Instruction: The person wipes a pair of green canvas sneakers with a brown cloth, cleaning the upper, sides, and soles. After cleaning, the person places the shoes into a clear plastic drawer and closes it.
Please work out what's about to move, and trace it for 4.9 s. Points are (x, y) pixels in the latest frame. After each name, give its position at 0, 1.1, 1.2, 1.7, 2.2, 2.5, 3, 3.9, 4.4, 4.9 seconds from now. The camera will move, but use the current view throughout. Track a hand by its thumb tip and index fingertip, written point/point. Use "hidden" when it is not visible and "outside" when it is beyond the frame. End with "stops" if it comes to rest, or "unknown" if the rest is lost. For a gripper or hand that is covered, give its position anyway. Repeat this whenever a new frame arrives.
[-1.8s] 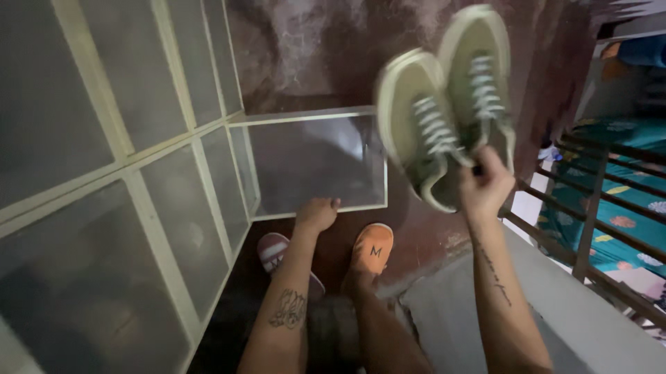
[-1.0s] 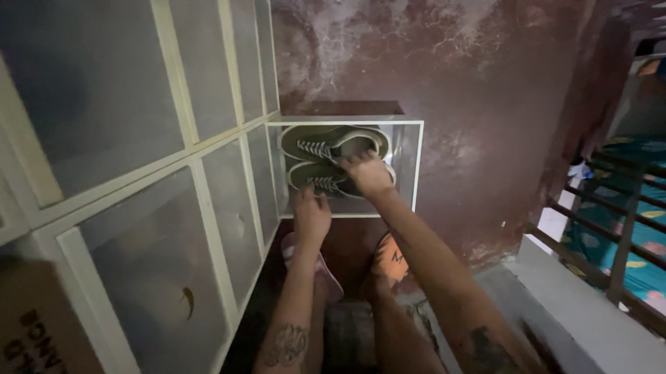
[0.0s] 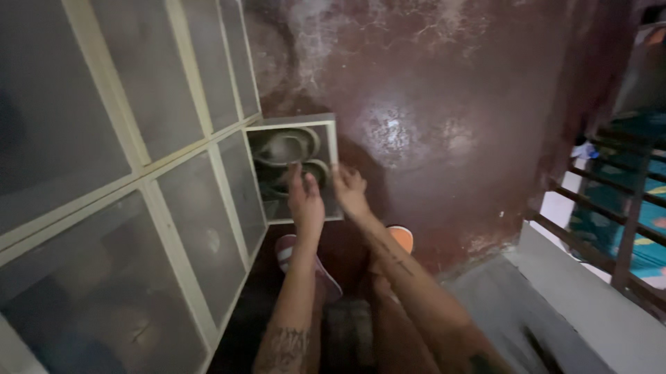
clear plastic drawer: (295, 171) (269, 189) (269, 189) hidden hidden hidden hidden hidden hidden hidden
stack of yellow Parisian shoeboxes: hidden (29, 325) (29, 325) (29, 325) (29, 325) (29, 325) outside outside outside outside
left hand: (310, 174)/(299, 163) (266, 252)/(269, 243) (261, 257)/(265, 248) (242, 266)/(254, 247) (231, 268)/(250, 244) (131, 303)/(143, 266) outside outside outside unknown
right hand: (335, 169)/(338, 162) (285, 209)/(275, 199) (284, 219)/(274, 207) (236, 285)/(223, 273) (210, 269)/(212, 265) (157, 268)/(147, 250) unknown

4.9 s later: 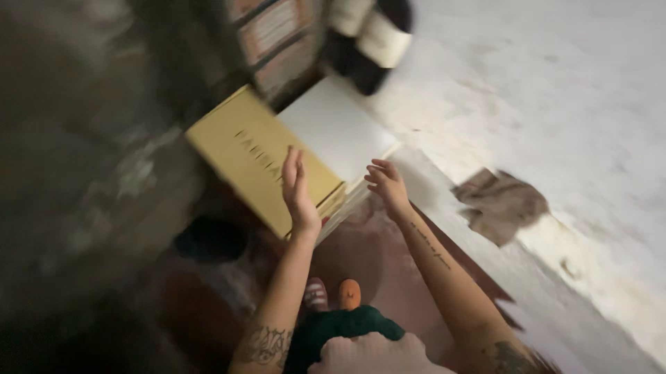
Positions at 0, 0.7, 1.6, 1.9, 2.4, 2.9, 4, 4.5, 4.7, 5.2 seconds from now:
brown cloth: (502, 205) (489, 213) (347, 143) (308, 100) (289, 118) (396, 137) (298, 106) (374, 112) (445, 134) (443, 153)
left hand: (300, 165)/(293, 147) (398, 147)/(396, 145) (321, 189)/(320, 190) (325, 181)/(323, 181) (326, 165)/(316, 169) (359, 166)/(344, 168) (328, 157)/(319, 161) (357, 153)/(343, 153) (385, 151)/(369, 150) (370, 122)/(367, 119)
right hand: (374, 169)/(374, 161) (486, 208)/(520, 210) (330, 162)/(342, 130) (315, 107)/(309, 86) (304, 125)/(293, 113) (413, 149)/(398, 135) (314, 114)/(302, 111) (390, 130)/(377, 117) (441, 160)/(433, 148) (384, 152)/(381, 141)

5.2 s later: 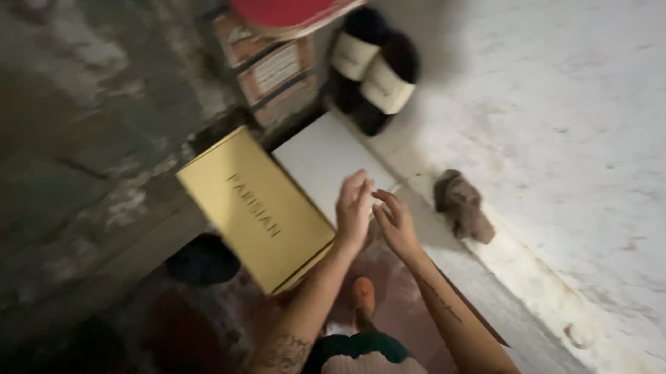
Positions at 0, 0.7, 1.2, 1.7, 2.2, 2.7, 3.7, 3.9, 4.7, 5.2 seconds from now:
stack of yellow Parisian shoeboxes: (255, 208) (261, 202) (249, 197) (251, 196) (292, 183) (294, 171) (277, 165) (275, 168) (275, 169) (288, 173)
left hand: (364, 181)/(362, 173) (195, 175)/(198, 167) (174, 167)/(194, 158) (171, 165)/(190, 154) (211, 152)/(235, 138) (218, 148)/(236, 133) (236, 193)/(255, 184) (263, 210)/(282, 200) (261, 220)/(273, 204) (279, 232)/(293, 218)
right hand: (377, 208)/(375, 194) (350, 229)/(333, 221) (335, 220)/(321, 216) (326, 222)/(322, 222) (385, 225)/(368, 209) (379, 206)/(364, 199) (375, 205)/(365, 198) (364, 212)/(355, 203) (364, 205)/(347, 203) (373, 208)/(361, 206)

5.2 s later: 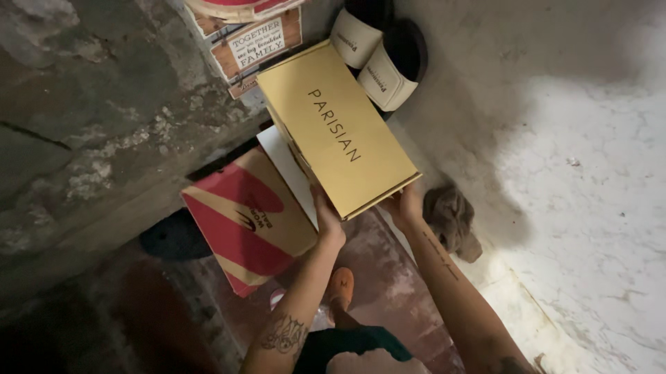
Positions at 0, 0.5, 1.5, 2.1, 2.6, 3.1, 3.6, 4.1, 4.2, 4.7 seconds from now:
red and brown shoebox: (248, 218) (248, 218) (248, 218) (248, 218) (248, 218) (248, 218) (259, 208) (258, 210) (255, 210) (254, 201)
left hand: (315, 188)/(323, 180) (306, 192)/(319, 181) (307, 169)/(317, 167) (327, 166)/(320, 165) (334, 168)/(328, 166) (265, 178)/(277, 172) (205, 233)/(220, 229) (211, 251)/(234, 240) (211, 252)/(233, 240) (208, 247)/(224, 240)
right hand: (412, 172)/(392, 173) (404, 172)/(388, 174) (418, 168)/(402, 166) (404, 158)/(397, 156) (410, 160)/(404, 156) (372, 164)/(377, 146) (325, 214)/(327, 214) (339, 218)/(320, 224) (338, 218)/(319, 225) (327, 207)/(317, 223)

